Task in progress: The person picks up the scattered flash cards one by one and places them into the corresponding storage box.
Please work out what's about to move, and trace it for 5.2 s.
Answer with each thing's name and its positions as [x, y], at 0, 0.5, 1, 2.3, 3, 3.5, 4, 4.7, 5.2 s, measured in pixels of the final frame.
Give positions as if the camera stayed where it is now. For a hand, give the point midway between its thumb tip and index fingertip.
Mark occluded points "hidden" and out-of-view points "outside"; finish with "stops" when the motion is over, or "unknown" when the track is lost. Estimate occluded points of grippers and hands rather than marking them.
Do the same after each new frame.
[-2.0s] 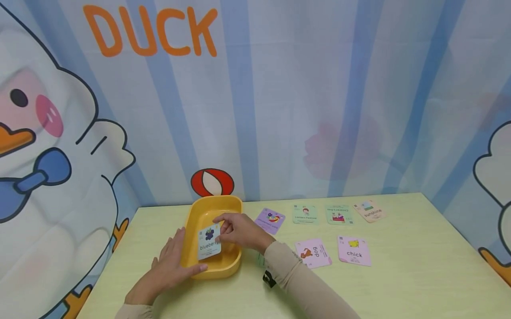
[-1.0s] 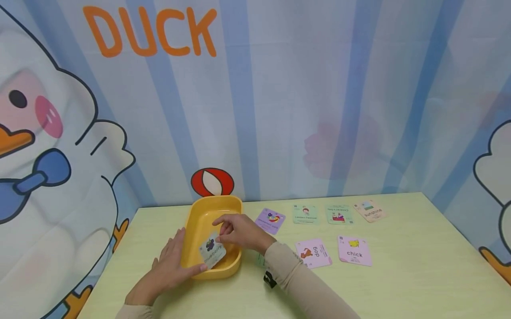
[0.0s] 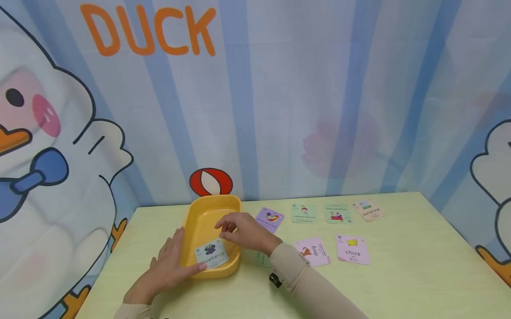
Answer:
right hand: [221, 227] [233, 225] [248, 226] [293, 216] [317, 207] [330, 202] [338, 199] [349, 196] [352, 197]

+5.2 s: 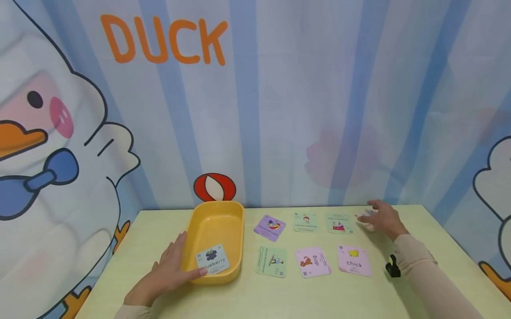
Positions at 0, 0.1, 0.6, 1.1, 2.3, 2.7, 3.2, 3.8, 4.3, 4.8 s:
right hand: [354, 206] [355, 207] [357, 212] [358, 213] [361, 213] [363, 212] [366, 214] [365, 215] [366, 215] [369, 215]

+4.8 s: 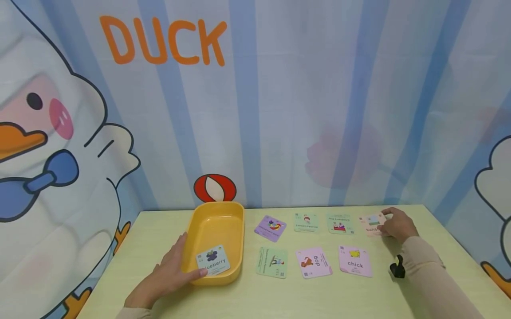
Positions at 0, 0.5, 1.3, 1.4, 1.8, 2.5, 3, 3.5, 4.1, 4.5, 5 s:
peach sunshine flash card: [374, 223] [376, 225] [375, 224] [375, 224] [376, 224] [378, 227] [377, 226] [376, 226] [372, 224] [367, 223] [360, 220]
right hand: [371, 215] [371, 215] [372, 217] [372, 217] [373, 217] [374, 215] [374, 214] [372, 213] [369, 211] [365, 209] [358, 207]

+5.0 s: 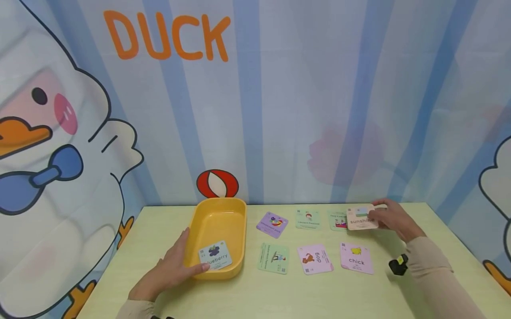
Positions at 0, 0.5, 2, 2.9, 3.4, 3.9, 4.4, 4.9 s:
peach sunshine flash card: [362, 218] [351, 213] [317, 210] [298, 213] [293, 213] [287, 214] [280, 214] [272, 217]
right hand: [360, 204] [350, 202] [319, 199] [302, 201] [297, 201] [291, 202] [285, 202] [277, 205]

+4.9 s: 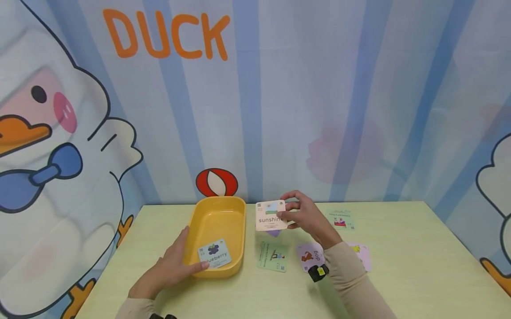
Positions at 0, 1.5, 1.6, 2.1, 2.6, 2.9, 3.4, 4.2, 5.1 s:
peach sunshine flash card: [271, 215] [256, 224] [255, 224] [250, 226] [244, 230] [241, 231] [236, 232] [231, 235] [222, 237]
right hand: [277, 203] [262, 210] [262, 210] [257, 213] [251, 216] [249, 217] [244, 218] [240, 222] [233, 223]

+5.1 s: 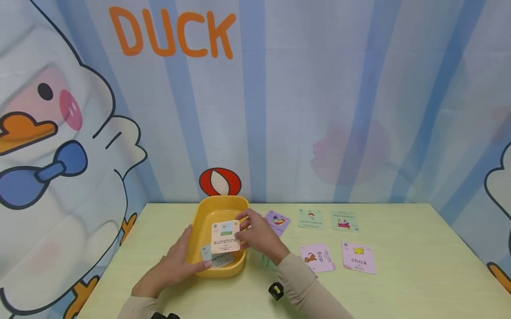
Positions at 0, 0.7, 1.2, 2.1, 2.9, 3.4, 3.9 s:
peach sunshine flash card: [225, 237] [220, 237] [219, 239] [219, 240] [222, 243] [225, 248] [225, 248]
right hand: [236, 223] [231, 223] [231, 225] [230, 225] [230, 226] [237, 222] [252, 221]

